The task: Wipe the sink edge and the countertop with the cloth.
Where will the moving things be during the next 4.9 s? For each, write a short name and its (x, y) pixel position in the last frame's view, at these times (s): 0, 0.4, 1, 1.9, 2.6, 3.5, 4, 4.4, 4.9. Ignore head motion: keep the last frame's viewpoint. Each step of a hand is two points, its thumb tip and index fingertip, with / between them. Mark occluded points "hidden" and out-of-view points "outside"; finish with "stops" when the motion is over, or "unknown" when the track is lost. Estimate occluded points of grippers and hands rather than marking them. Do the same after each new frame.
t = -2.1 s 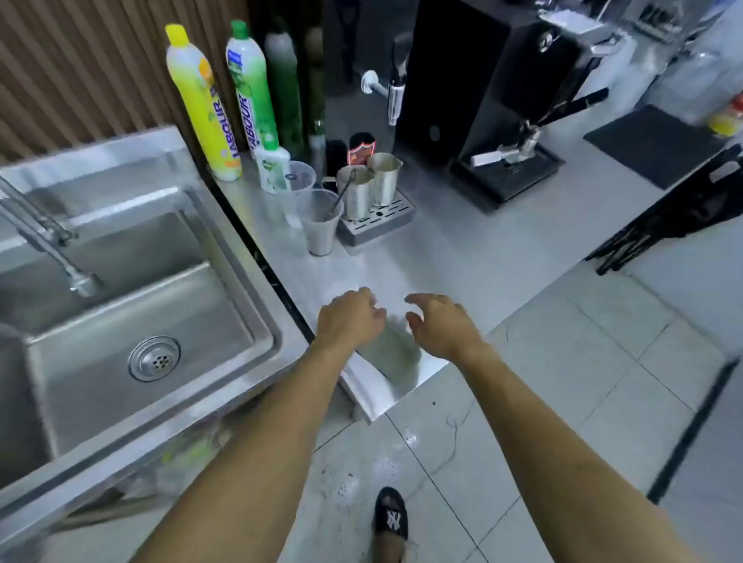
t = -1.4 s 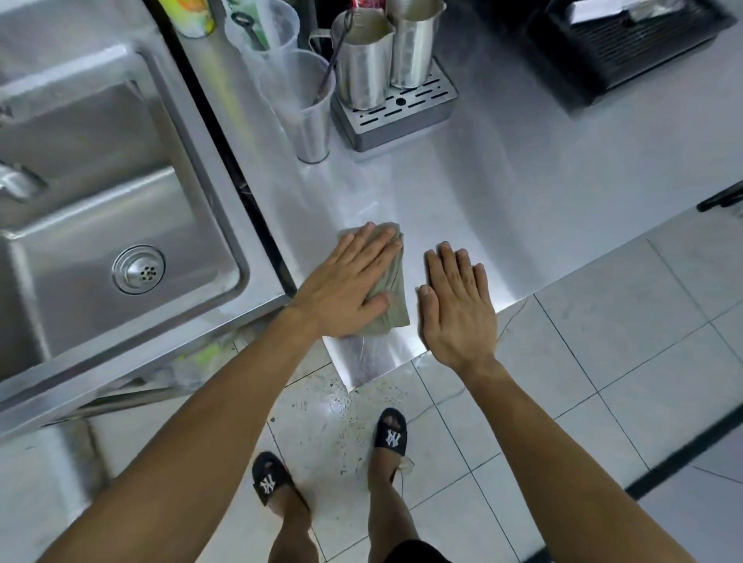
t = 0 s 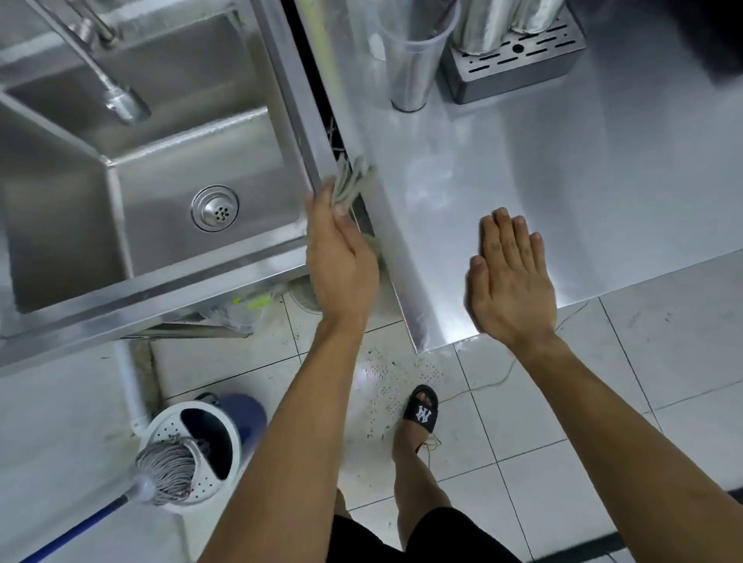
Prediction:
green cleaning cloth: (351, 192) (309, 230) (217, 257) (66, 315) (56, 309) (7, 329) outside outside outside
left hand: (336, 204)/(332, 176) (331, 247)/(322, 213) (224, 271)/(217, 239) (64, 328)/(74, 294) (66, 316)/(68, 283) (10, 345)/(30, 308) outside/(3, 309) outside outside
right hand: (486, 259)/(497, 219) (353, 247)/(358, 206) (242, 264)/(249, 227) (191, 263)/(210, 232) (127, 308)/(127, 277) (122, 307)/(124, 276) (46, 339)/(55, 309) (34, 336)/(33, 306) (31, 345)/(20, 325)

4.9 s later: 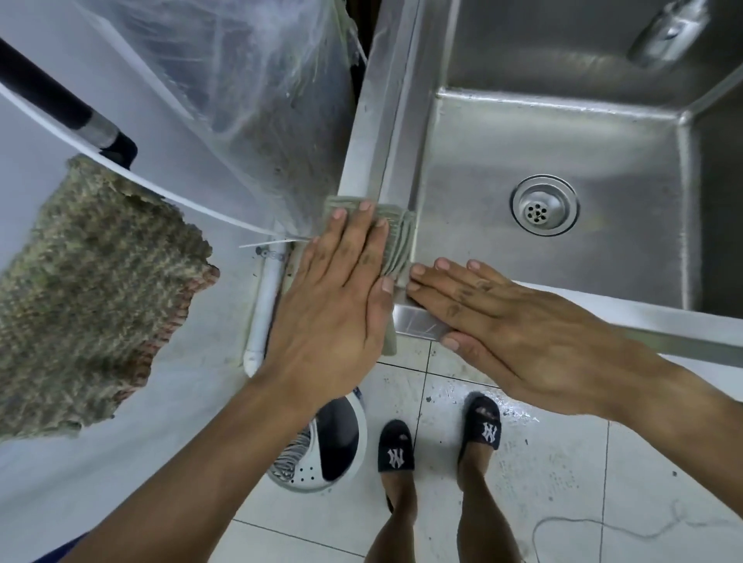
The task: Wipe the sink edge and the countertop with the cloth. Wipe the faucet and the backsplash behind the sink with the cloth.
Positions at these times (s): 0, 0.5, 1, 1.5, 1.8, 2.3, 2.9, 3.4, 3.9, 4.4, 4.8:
green cleaning cloth: (371, 244) (380, 194) (387, 154) (397, 116) (397, 106) (402, 89) (377, 108) (405, 41) (390, 1) outside outside
left hand: (381, 278)/(378, 219) (385, 225)/(381, 169) (395, 184)/(384, 131) (410, 144)/(401, 96) (411, 134)/(403, 84) (414, 119)/(406, 72) (390, 218)/(391, 170) (396, 205)/(383, 150) (410, 147)/(390, 100) (410, 144)/(394, 97) (430, 56)/(407, 15)
right hand: (442, 324)/(412, 276) (461, 313)/(423, 277) (464, 319)/(422, 273) (467, 320)/(427, 271) (466, 318)/(423, 272) (444, 306)/(397, 266) (391, 129)/(358, 90) (397, 63)/(374, 22) outside outside outside

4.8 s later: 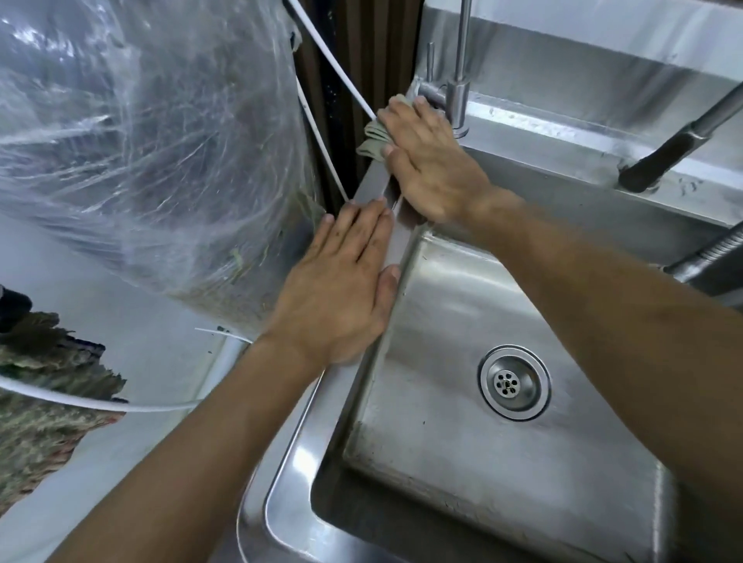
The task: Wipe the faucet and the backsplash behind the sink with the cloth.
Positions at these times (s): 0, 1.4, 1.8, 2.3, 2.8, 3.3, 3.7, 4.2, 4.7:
green cleaning cloth: (389, 136) (398, 140) (401, 151) (404, 149) (452, 173) (524, 12) (502, 15) outside (540, 0)
left hand: (393, 263)/(382, 207) (404, 218)/(398, 163) (404, 216)/(398, 159) (406, 214)/(399, 158) (408, 218)/(402, 169) (440, 162)/(436, 116) stops
right hand: (387, 143)/(384, 108) (406, 140)/(399, 102) (399, 129)/(387, 103) (408, 151)/(399, 110) (470, 158)/(457, 134) (506, 53)/outside (496, 79)/(470, 29) (501, 49)/outside (513, 45)/outside

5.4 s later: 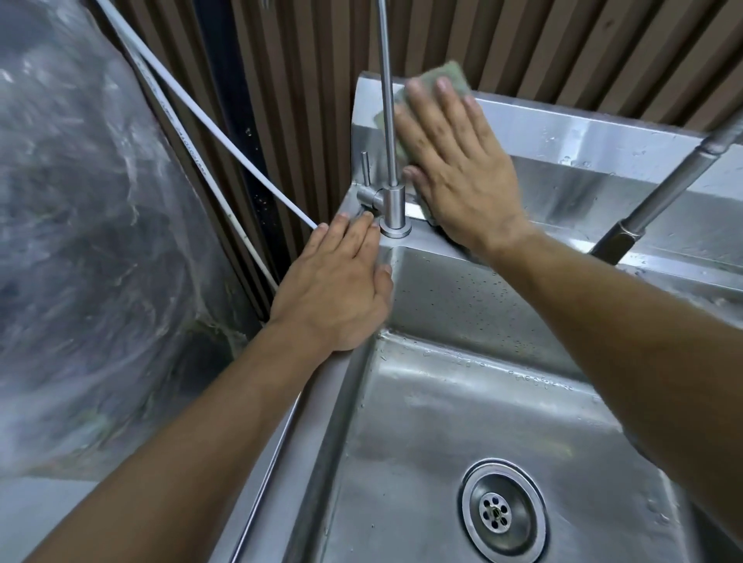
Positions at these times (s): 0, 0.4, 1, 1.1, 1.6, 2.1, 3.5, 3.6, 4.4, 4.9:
green cleaning cloth: (423, 118) (377, 126) (405, 113) (496, 141) (461, 124) (462, 221) (430, 219) (415, 216) (420, 212) (381, 185)
right hand: (415, 159)/(410, 100) (389, 164)/(358, 121) (409, 149)/(399, 87) (481, 151)/(512, 92) (455, 132)/(450, 89) (456, 245)/(462, 207) (417, 257)/(436, 219) (405, 243)/(417, 196) (409, 270)/(415, 199) (396, 252)/(382, 179)

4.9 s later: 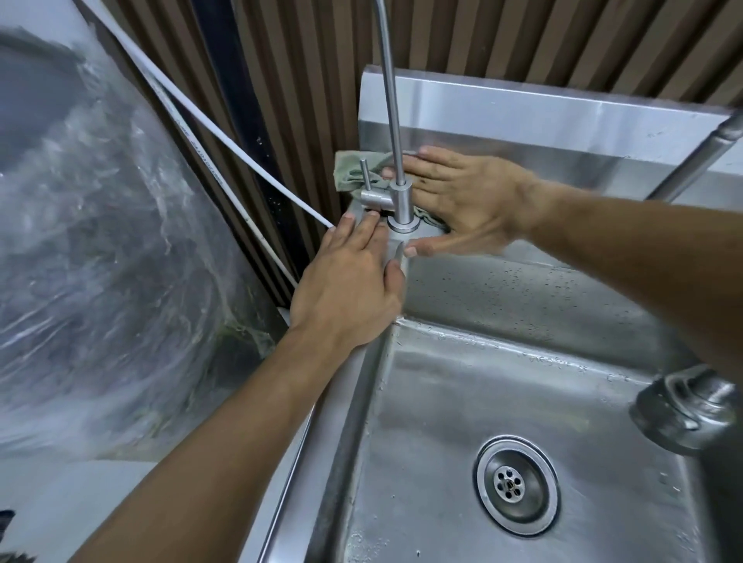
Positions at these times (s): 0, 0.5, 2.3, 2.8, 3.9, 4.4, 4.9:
green cleaning cloth: (389, 180) (425, 187) (416, 195) (432, 216) (527, 217) (467, 202) (516, 210)
left hand: (394, 257)/(379, 218) (399, 258)/(369, 212) (394, 264)/(360, 204) (403, 265)/(363, 204) (391, 264)/(378, 220) (396, 264)/(385, 225) (394, 263)/(384, 226)
right hand: (405, 247)/(390, 173) (404, 260)/(413, 185) (414, 257)/(397, 172) (410, 264)/(420, 180) (511, 225)/(559, 204) (453, 218)/(474, 185) (500, 222)/(529, 193)

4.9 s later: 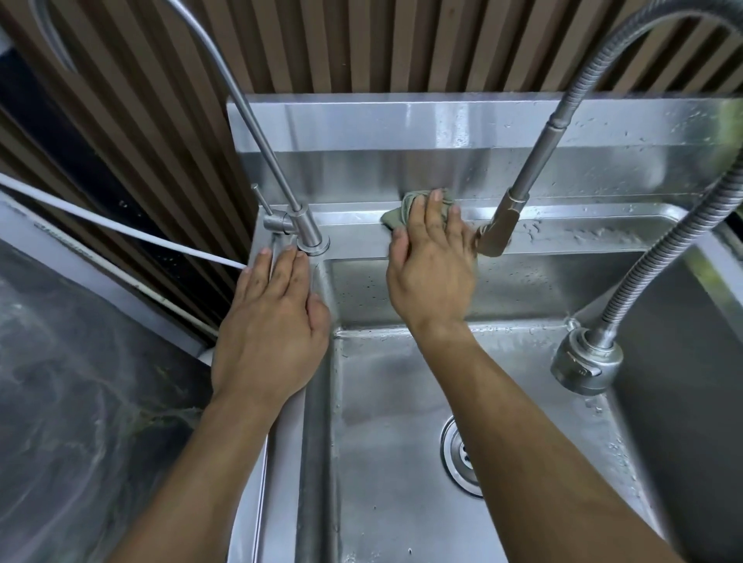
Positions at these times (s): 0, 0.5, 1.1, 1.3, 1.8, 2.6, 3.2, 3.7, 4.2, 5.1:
green cleaning cloth: (416, 211) (441, 182) (443, 104) (520, 107) (479, 108) (499, 105) (468, 99) (462, 251) (594, 188) (562, 112)
left hand: (312, 293)/(295, 254) (308, 275)/(287, 227) (374, 123)/(376, 70) (379, 136)/(376, 74) (386, 142)/(374, 83) (391, 146)/(373, 88) (393, 145)/(373, 88) (395, 147)/(375, 89) (412, 154)/(382, 93) (439, 161)/(447, 97)
right hand: (403, 226)/(424, 193) (477, 162)/(463, 146) (419, 141)/(446, 94) (484, 128)/(532, 112) (445, 129)/(478, 96) (476, 126)/(519, 96) (453, 134)/(473, 94) (486, 241)/(479, 197) (589, 214)/(596, 183) (549, 142)/(579, 93)

